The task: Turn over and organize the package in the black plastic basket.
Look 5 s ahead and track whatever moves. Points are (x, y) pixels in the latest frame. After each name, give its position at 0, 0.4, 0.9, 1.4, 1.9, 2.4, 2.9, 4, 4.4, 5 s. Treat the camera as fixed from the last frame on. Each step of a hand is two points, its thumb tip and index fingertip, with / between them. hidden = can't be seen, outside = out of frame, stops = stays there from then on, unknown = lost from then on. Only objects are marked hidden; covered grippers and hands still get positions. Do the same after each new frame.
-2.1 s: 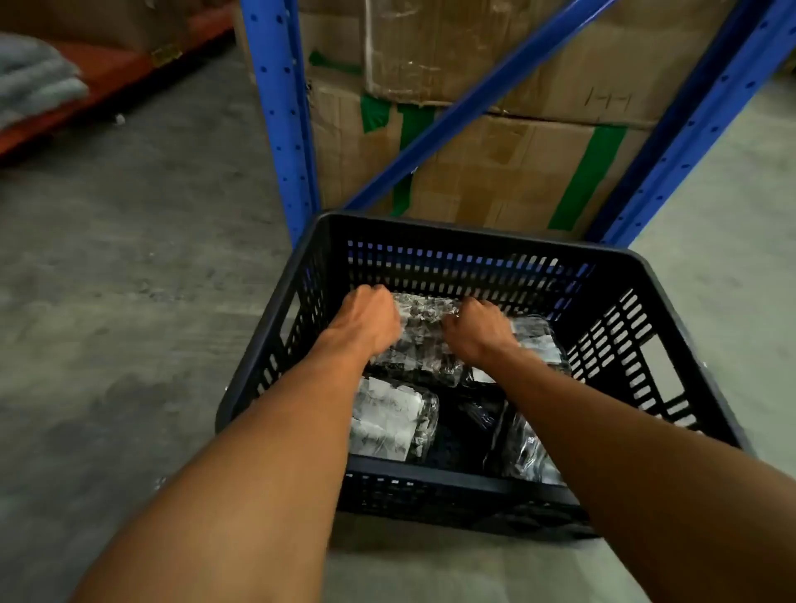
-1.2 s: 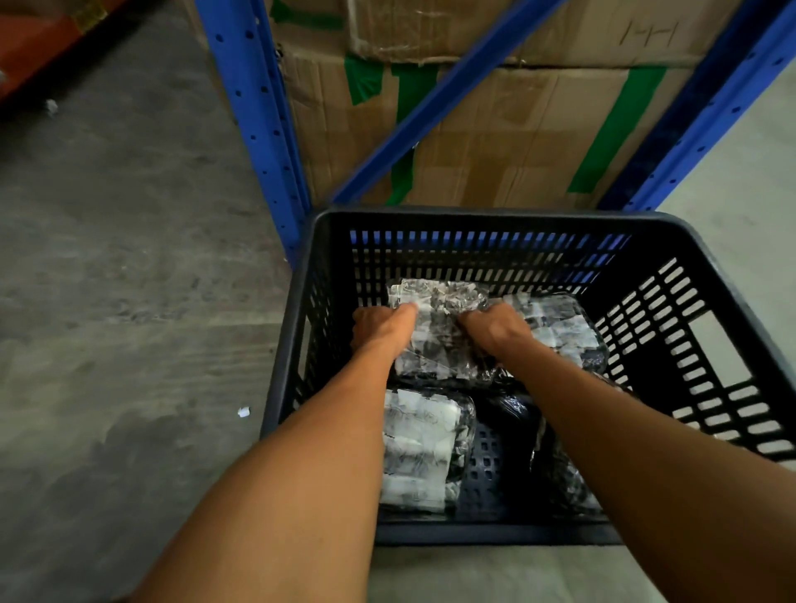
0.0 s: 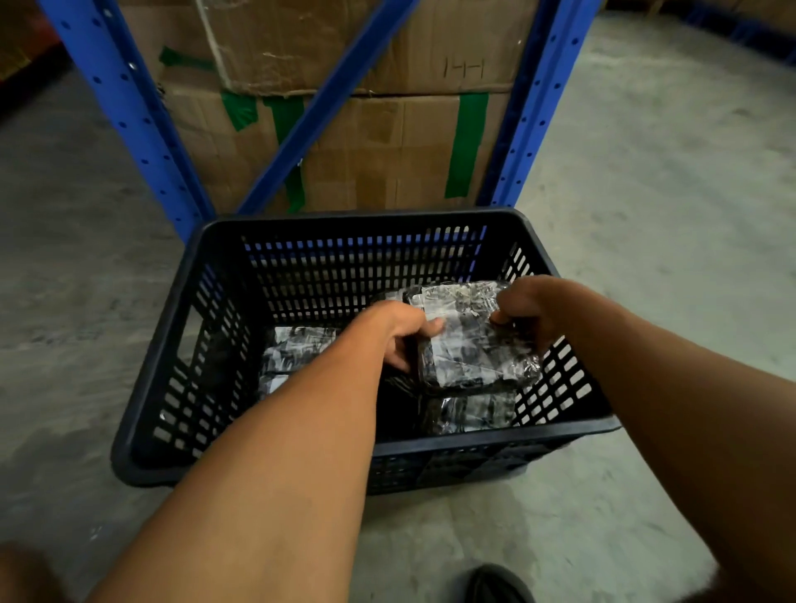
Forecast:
black plastic-wrapped package with white label: (475, 336) (487, 378) (456, 398) stops
black plastic-wrapped package with white label: (298, 348) (298, 348) (298, 348) (291, 342) (285, 346) (274, 312) (296, 280) (280, 291) (275, 263) (262, 254)
black plastic-wrapped package with white label: (272, 385) (272, 385) (272, 385) (268, 401) (258, 408) (251, 413) (285, 414) (274, 411) (247, 411) (270, 403)
left hand: (442, 328)/(424, 336) (456, 390)/(431, 378) (296, 403)/(296, 356) (294, 420)/(301, 385) (281, 424)/(289, 383) (275, 426)/(287, 375) (291, 417)/(301, 368) (269, 290)/(285, 289) (264, 257)/(289, 255) (253, 251)/(280, 243)
right hand: (501, 318)/(503, 335) (491, 310)/(494, 301) (345, 323)/(355, 314) (316, 360)/(326, 336) (312, 372)/(326, 333) (309, 317)/(312, 274) (337, 289)/(346, 244) (325, 406)/(336, 357) (307, 398)/(309, 376) (348, 440)/(285, 394)

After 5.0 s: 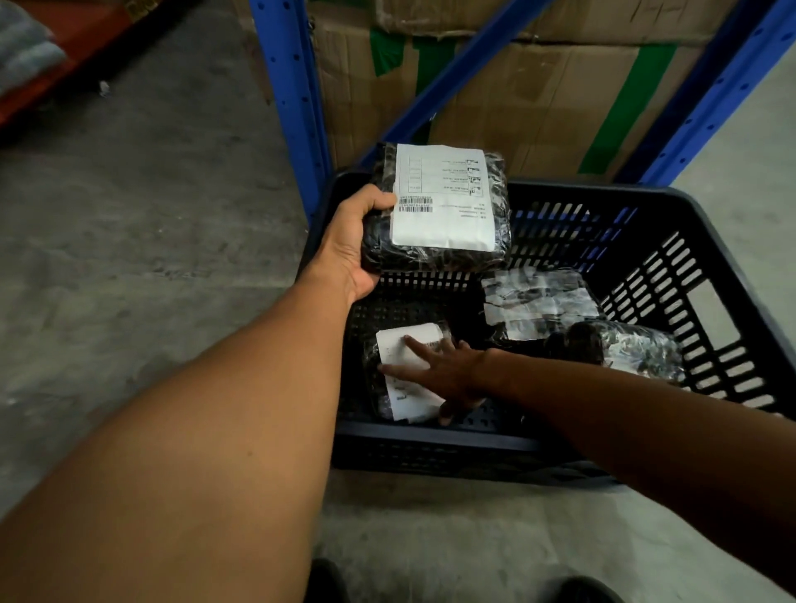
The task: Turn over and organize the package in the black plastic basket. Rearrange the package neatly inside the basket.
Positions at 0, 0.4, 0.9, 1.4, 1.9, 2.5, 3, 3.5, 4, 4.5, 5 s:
black plastic-wrapped package with white label: (627, 352) (627, 352) (627, 352) (627, 352) (627, 352) (627, 352) (627, 352) (627, 352) (627, 352) (627, 352) (647, 384)
black plastic-wrapped package with white label: (439, 206) (430, 216) (438, 205) (462, 237) (462, 281) (484, 299) (469, 241) (429, 295) (417, 305) (416, 316) (448, 339)
black plastic-wrapped package with white label: (410, 370) (408, 339) (425, 358) stops
left hand: (394, 206)/(421, 201) (391, 214)/(417, 212) (393, 202)/(421, 200) (406, 227)/(425, 228) (420, 276)/(402, 263) (426, 268)/(380, 202) (441, 269)/(410, 257) (387, 309)/(373, 304) (390, 310)/(380, 318) (379, 318)/(367, 321) (617, 350)/(573, 317)
right hand: (447, 418)/(388, 360) (403, 382)/(384, 329) (474, 285)/(461, 288) (488, 223)/(466, 233) (480, 276)/(493, 269) (497, 284)/(492, 242) (483, 227)/(510, 261) (445, 290)/(454, 311) (440, 315)/(444, 330) (442, 317)/(445, 332) (656, 289)/(655, 282)

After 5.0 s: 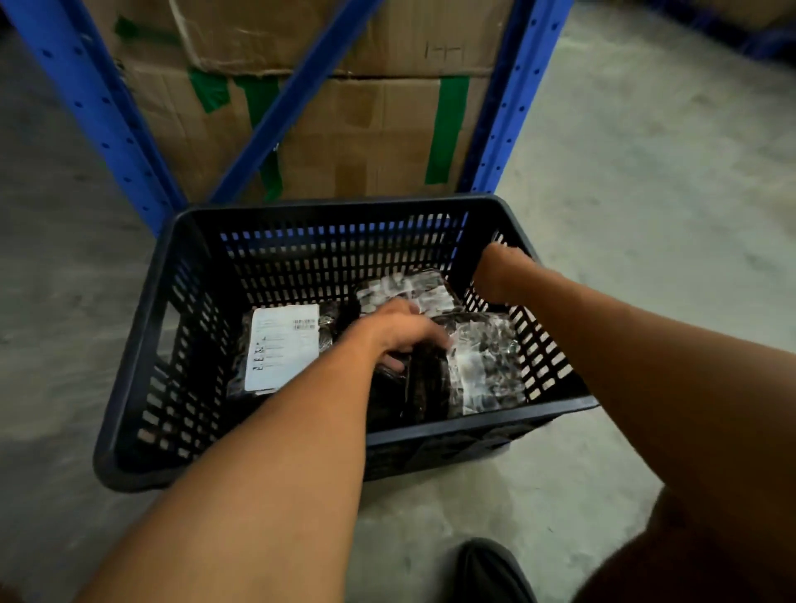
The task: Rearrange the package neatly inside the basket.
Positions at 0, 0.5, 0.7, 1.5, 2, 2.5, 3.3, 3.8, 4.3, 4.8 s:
black plastic-wrapped package with white label: (471, 364) (454, 359) (407, 322) (339, 263) (273, 306) (263, 327) (302, 325) stops
black plastic-wrapped package with white label: (435, 385) (435, 385) (435, 385) (435, 385) (435, 385) (435, 385) (458, 380) (445, 390) (443, 398) (437, 402)
black plastic-wrapped package with white label: (405, 296) (405, 296) (405, 296) (405, 296) (405, 296) (405, 296) (406, 304) (409, 304) (395, 313) (391, 310)
black plastic-wrapped package with white label: (389, 372) (389, 372) (389, 372) (389, 372) (389, 372) hidden hidden (449, 350) (438, 356) (427, 364)
left hand: (453, 339)/(424, 316) (427, 342)/(415, 322) (370, 308)/(374, 269) (310, 292)/(312, 251) (243, 314)/(256, 306) (230, 341)/(225, 331) (459, 368)/(416, 358) (405, 413)/(402, 371) (406, 369)/(391, 383) (414, 392)/(399, 394)
right hand: (479, 282)/(483, 275) (480, 338)/(473, 311) (444, 324)/(438, 275) (424, 304)/(403, 251) (322, 304)/(331, 313) (309, 323)/(323, 332) (449, 295)/(466, 306) (410, 297)/(438, 309) (409, 297)/(413, 315) (413, 301)/(432, 334)

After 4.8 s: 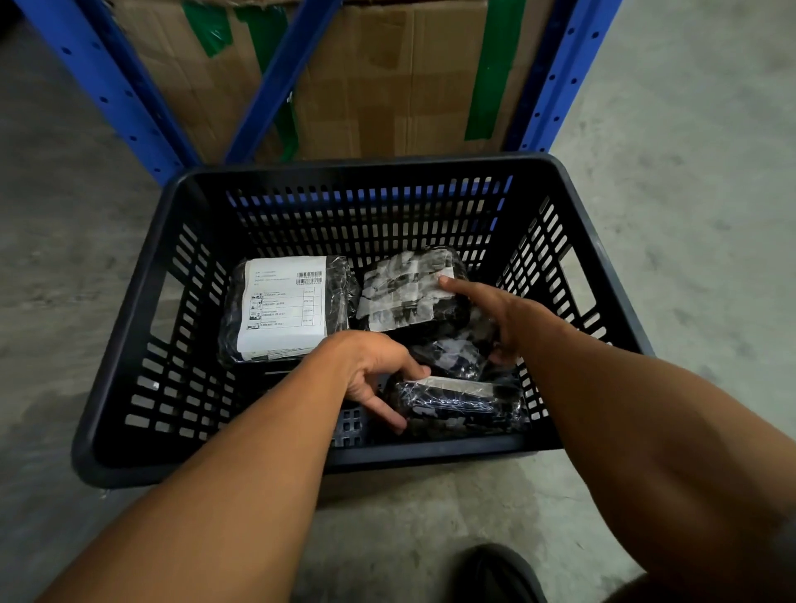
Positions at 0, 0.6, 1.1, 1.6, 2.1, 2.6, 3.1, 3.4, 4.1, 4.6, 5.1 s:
black plastic-wrapped package with white label: (455, 405) (469, 407) (465, 364) (460, 355) (451, 405) stops
black plastic-wrapped package with white label: (412, 292) (408, 293) (453, 269) (468, 224) (464, 247) (379, 190) (343, 137) (336, 143) (321, 122) (336, 55) (402, 162)
black plastic-wrapped package with white label: (453, 352) (444, 342) (460, 307) (475, 295) (472, 310) (466, 292) (444, 289) (464, 339) (445, 339) (449, 348) (450, 379)
left hand: (431, 388)/(417, 385) (440, 377)/(421, 390) (442, 369)/(428, 356) (433, 369)/(418, 354) (370, 287)/(396, 273) (351, 111)/(306, 148) (303, 88)/(283, 127) (300, 93)/(281, 125) (297, 108)/(306, 107) (297, 94)/(304, 95) (324, 140)/(349, 146)
right hand: (438, 282)/(461, 319) (415, 277)/(444, 292) (474, 212)/(478, 264) (482, 201)/(477, 244) (475, 220)/(477, 260) (490, 254)/(492, 262) (451, 307)/(450, 243) (467, 368)/(445, 331) (447, 345)/(483, 324) (463, 332)/(485, 322) (453, 136)/(429, 165)

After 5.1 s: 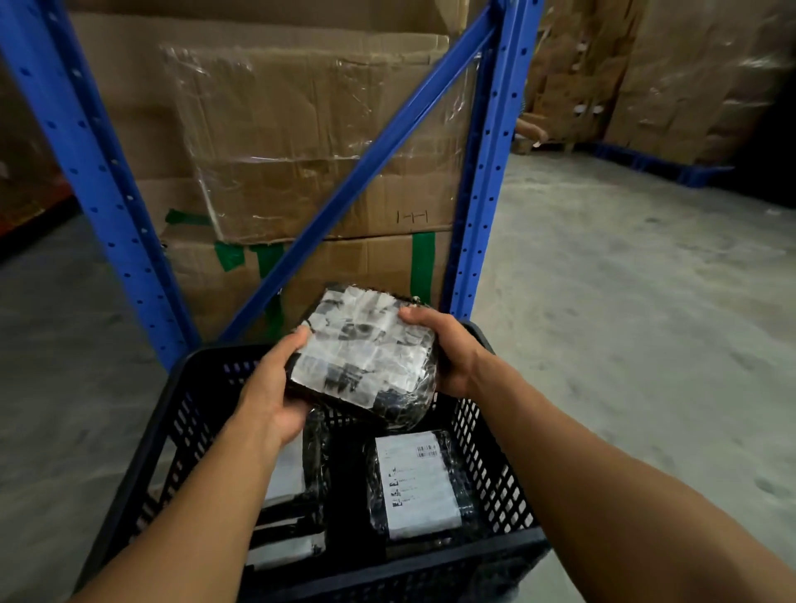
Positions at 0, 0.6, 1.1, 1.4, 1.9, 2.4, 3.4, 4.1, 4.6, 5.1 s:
black plastic-wrapped package with white label: (366, 353) (366, 346) (352, 366) (365, 367) (407, 377) (410, 420) (406, 436) (406, 445) (406, 444) (422, 400)
left hand: (313, 327)/(329, 329) (341, 344)/(332, 337) (308, 349)/(339, 340) (316, 359)/(350, 345) (391, 371)/(366, 372) (397, 413)/(375, 421) (404, 443)/(360, 439) (403, 445)/(367, 448) (375, 471)/(359, 455) (410, 402)/(364, 335)
right hand: (395, 319)/(383, 335) (417, 352)/(406, 345) (430, 331)/(425, 328) (407, 342)/(382, 346) (389, 319)/(413, 332) (412, 409)/(436, 413) (412, 423)/(425, 437) (410, 427)/(434, 446) (439, 435)/(445, 447) (416, 381)/(403, 354)

